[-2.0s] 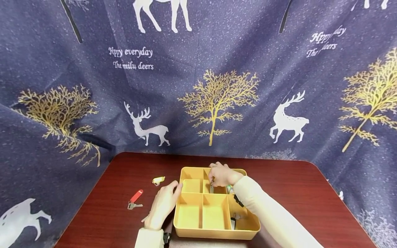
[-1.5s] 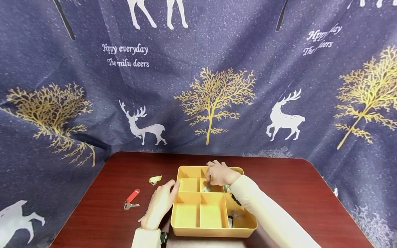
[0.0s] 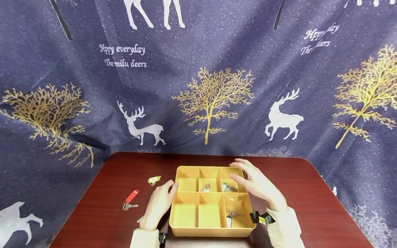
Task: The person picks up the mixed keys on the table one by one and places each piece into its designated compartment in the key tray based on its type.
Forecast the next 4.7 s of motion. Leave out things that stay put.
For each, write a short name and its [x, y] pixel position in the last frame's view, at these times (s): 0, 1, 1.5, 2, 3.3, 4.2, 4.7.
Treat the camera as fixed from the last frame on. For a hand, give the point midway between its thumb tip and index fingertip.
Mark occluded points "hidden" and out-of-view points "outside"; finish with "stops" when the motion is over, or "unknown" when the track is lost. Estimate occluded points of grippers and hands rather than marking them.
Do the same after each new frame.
left hand: [174, 188] [174, 188] [174, 188] [175, 189] [154, 183] [122, 203] [130, 210]
right hand: [230, 171] [247, 185] [245, 186] [244, 189] stops

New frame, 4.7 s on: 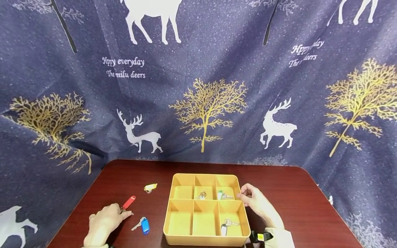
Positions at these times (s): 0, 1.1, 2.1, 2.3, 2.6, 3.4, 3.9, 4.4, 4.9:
key with red tag: [127, 205] [128, 209] [132, 210] [141, 208] [146, 207] [167, 206] [183, 205] [197, 216] [200, 223]
left hand: [125, 216] [123, 218] [130, 204] [136, 203] [142, 201] [164, 196] [182, 200] [198, 210] [201, 217]

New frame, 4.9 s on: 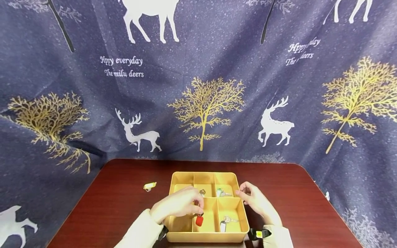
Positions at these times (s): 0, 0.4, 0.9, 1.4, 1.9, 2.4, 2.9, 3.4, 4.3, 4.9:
key with red tag: [199, 220] [207, 217] [207, 220] [207, 222] [205, 223] [204, 219] stops
left hand: [200, 214] [206, 211] [207, 218] [206, 221] [207, 221] [211, 211] [184, 192] [152, 189] [140, 204] [145, 226]

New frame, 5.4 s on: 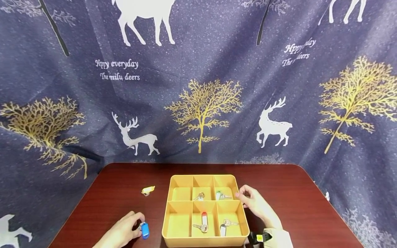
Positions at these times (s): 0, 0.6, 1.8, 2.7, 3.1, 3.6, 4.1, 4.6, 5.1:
key with blue tag: [145, 230] [148, 225] [150, 203] [181, 211] [184, 216] [185, 224] [185, 228] stops
left hand: [141, 230] [140, 230] [144, 207] [175, 212] [178, 215] [181, 222] [179, 226] [181, 220] [173, 200]

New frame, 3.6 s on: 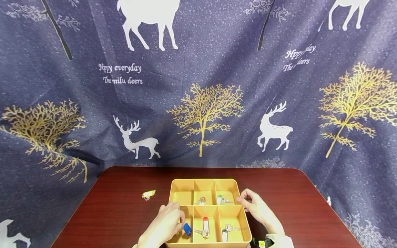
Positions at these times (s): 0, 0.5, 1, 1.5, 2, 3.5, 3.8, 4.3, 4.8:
left hand: [182, 227] [180, 231] [183, 225] [174, 204] [151, 199] [145, 199] [147, 197] [149, 199] [144, 200]

